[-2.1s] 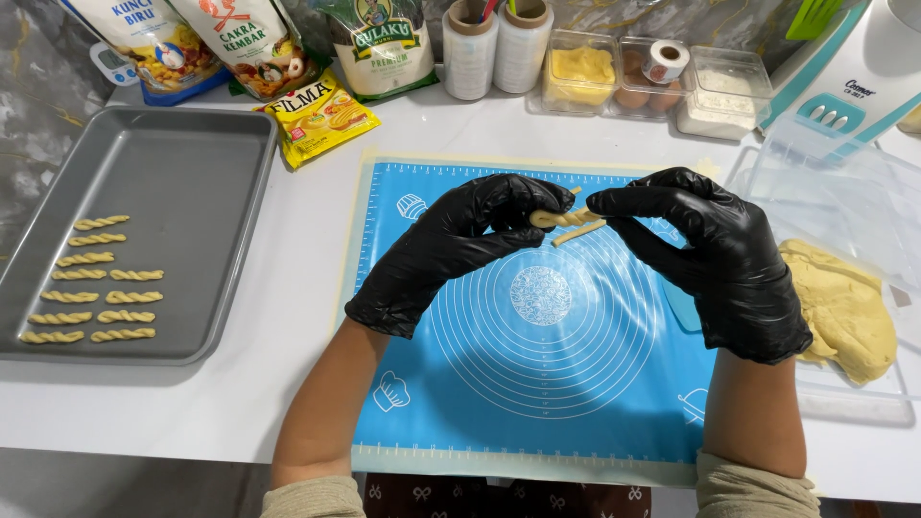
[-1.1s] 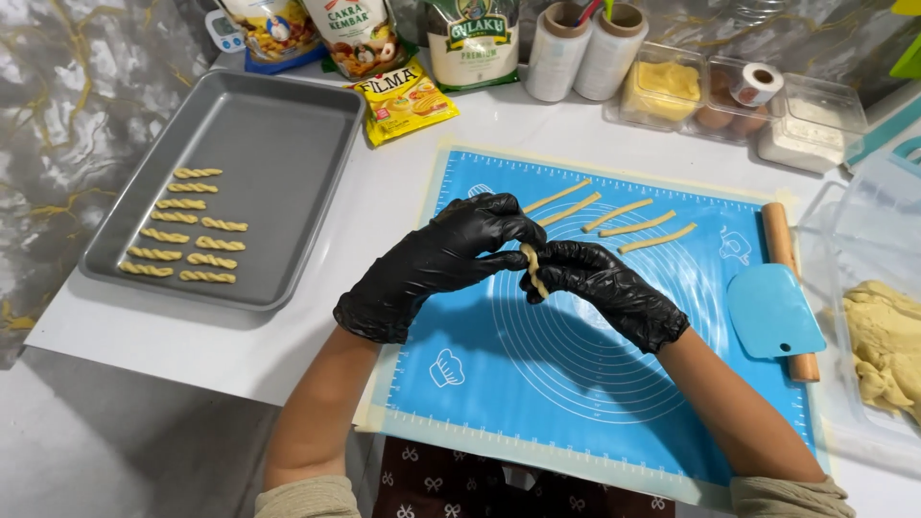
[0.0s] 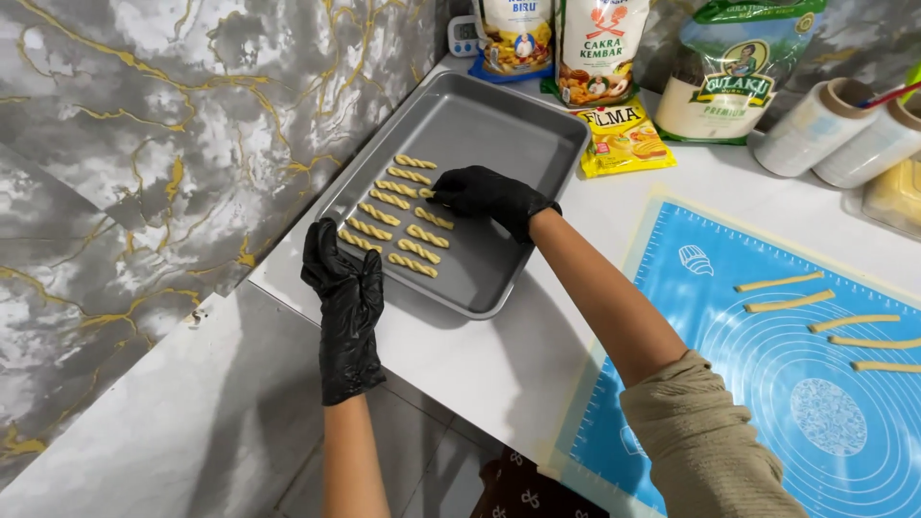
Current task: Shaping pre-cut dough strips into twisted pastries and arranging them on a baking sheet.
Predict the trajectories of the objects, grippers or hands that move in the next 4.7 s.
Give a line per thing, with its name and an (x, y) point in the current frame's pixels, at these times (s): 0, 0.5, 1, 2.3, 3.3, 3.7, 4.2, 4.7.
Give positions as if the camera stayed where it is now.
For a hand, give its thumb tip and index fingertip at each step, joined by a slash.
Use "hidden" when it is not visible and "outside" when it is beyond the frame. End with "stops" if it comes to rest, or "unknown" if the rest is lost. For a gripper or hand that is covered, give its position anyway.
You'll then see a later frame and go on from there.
twisted dough pastry: (429, 194) (438, 201) (438, 204) (443, 210) stops
thin dough strip: (779, 282) (779, 282) (779, 282) (779, 282) (820, 289) (852, 464) hidden hidden
left hand: (376, 252)/(329, 224) (382, 253)/(334, 226) (382, 255)/(337, 226) (495, 263)/(502, 240) (747, 270)/(795, 242) (770, 435)/(837, 408) outside/(859, 473) outside/(857, 485)
right hand: (430, 203)/(436, 195) (432, 205)/(437, 194) (452, 208)/(443, 194) outside/(886, 274) (884, 306)/(882, 283) outside/(912, 447) outside/(829, 472) outside/(826, 491)

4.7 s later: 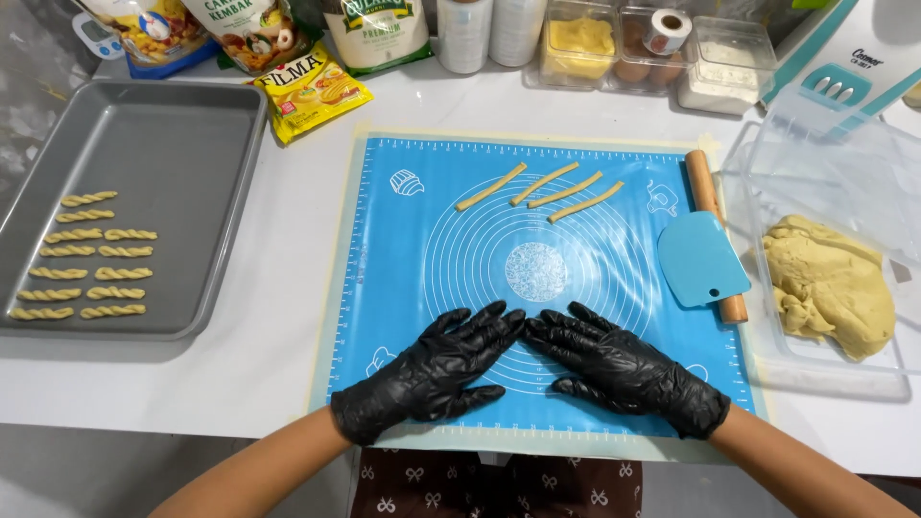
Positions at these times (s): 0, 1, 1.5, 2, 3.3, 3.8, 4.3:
left hand: (509, 389)/(526, 320) (499, 409)/(521, 341) (482, 413)/(502, 341) (477, 408)/(497, 334) (532, 372)/(522, 284) (538, 366)/(533, 284) (537, 367)/(531, 286)
right hand: (547, 383)/(523, 333) (560, 405)/(531, 353) (571, 394)/(543, 337) (579, 381)/(550, 334) (552, 421)/(560, 339) (536, 426)/(545, 350) (536, 426)/(547, 348)

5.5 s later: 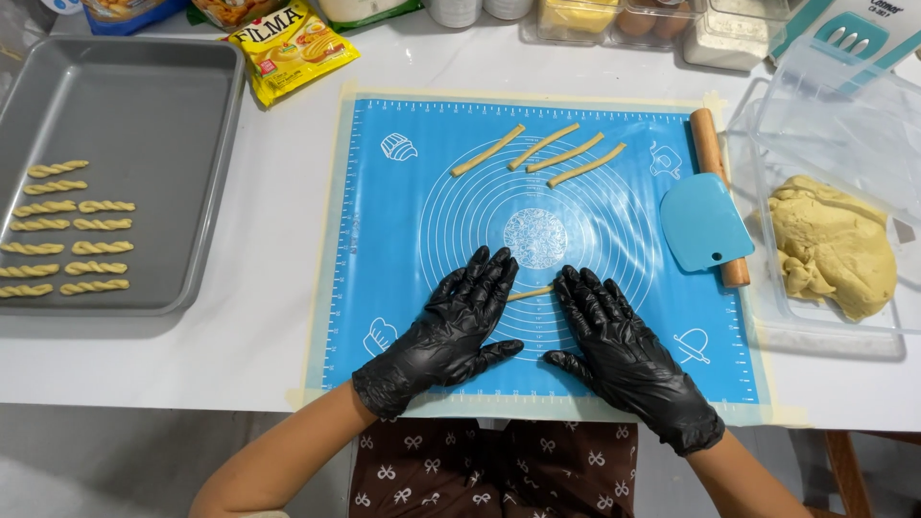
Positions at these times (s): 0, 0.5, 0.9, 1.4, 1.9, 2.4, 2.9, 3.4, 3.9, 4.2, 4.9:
thin dough strip: (530, 294) (517, 298) (511, 299) (523, 298) (525, 298) (527, 290) (526, 294) (529, 292) (529, 285) (527, 283) (534, 277)
left hand: (522, 355)/(518, 275) (494, 373)/(494, 296) (483, 377)/(477, 302) (495, 394)/(500, 330) (499, 386)/(527, 354) (499, 360)/(527, 339) (493, 378)/(507, 332) (504, 392)/(527, 346) (529, 390)/(557, 347) (530, 372)/(563, 342) (527, 348)/(529, 343)
right hand: (545, 361)/(555, 290) (551, 340)/(546, 285) (552, 334)/(547, 270) (558, 323)/(546, 266) (554, 310)/(535, 254) (552, 303)/(530, 250) (568, 304)/(547, 254) (564, 304)/(541, 256) (556, 289)/(528, 251) (544, 280)/(516, 244) (545, 250)/(535, 240)

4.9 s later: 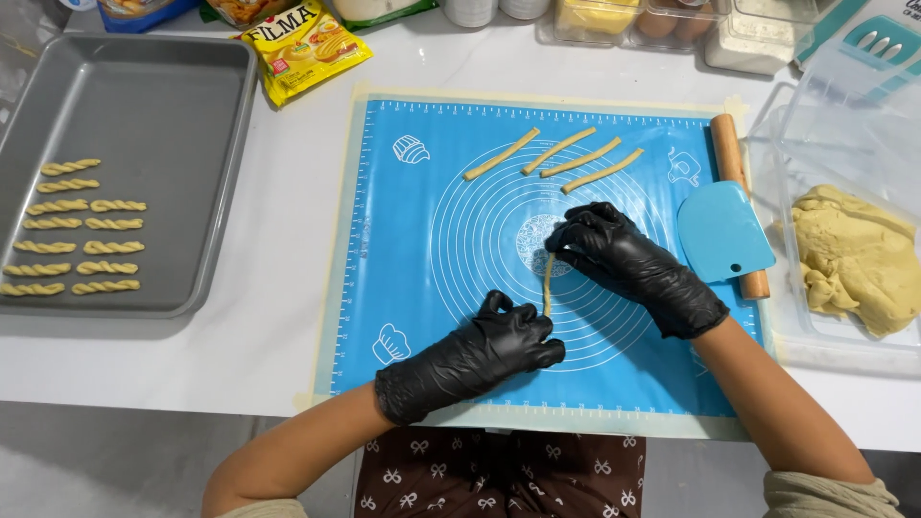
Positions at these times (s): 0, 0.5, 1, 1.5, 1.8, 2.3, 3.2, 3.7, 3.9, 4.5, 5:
thin dough strip: (547, 285) (538, 298) (525, 296) (530, 301) (533, 304) (545, 293) (547, 169) (553, 144) (559, 138) (573, 118) (559, 116)
left hand: (538, 357)/(541, 353) (463, 313)/(495, 295) (483, 329)/(484, 272) (487, 372)/(491, 316) (482, 372)/(498, 330) (490, 317)/(489, 311) (562, 147)/(583, 75) (566, 191)/(595, 65) (560, 168)/(585, 50) (541, 125)/(561, 101) (538, 116)/(554, 93)
right hand: (559, 257)/(548, 246) (579, 304)/(571, 290) (580, 374)/(573, 309) (578, 343)/(573, 279) (596, 305)/(567, 266) (575, 277)/(554, 256) (550, 149)/(545, 113) (575, 143)/(572, 110) (576, 136)/(568, 107) (612, 132)/(607, 98) (606, 134)/(606, 105)

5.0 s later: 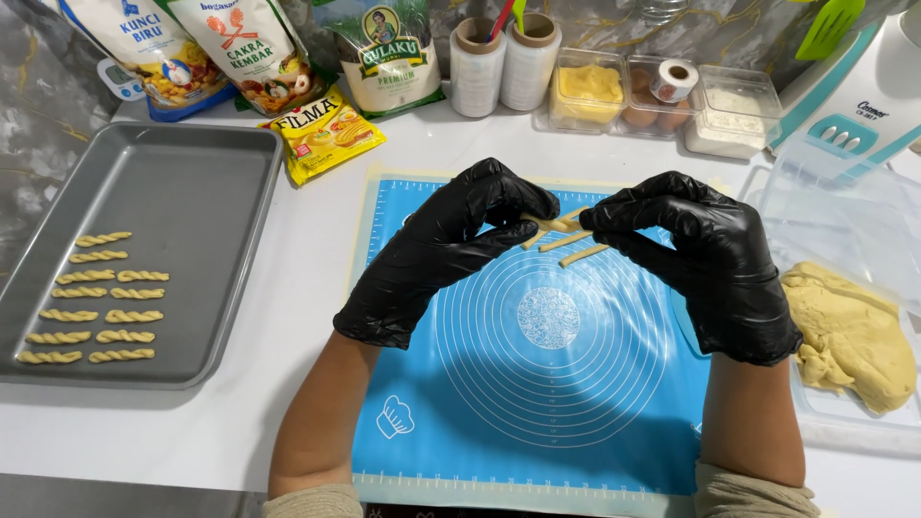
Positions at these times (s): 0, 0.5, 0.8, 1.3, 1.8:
thin dough strip: (555, 223) (559, 221) (547, 218) (538, 216) (512, 246)
left hand: (537, 224)/(550, 205) (536, 230)/(547, 206) (532, 219)/(541, 199) (524, 215)/(536, 195) (506, 230)/(524, 214)
right hand: (597, 238)/(596, 217) (602, 235)/(602, 211) (593, 238)/(590, 220) (582, 250)/(584, 228) (529, 232)/(495, 216)

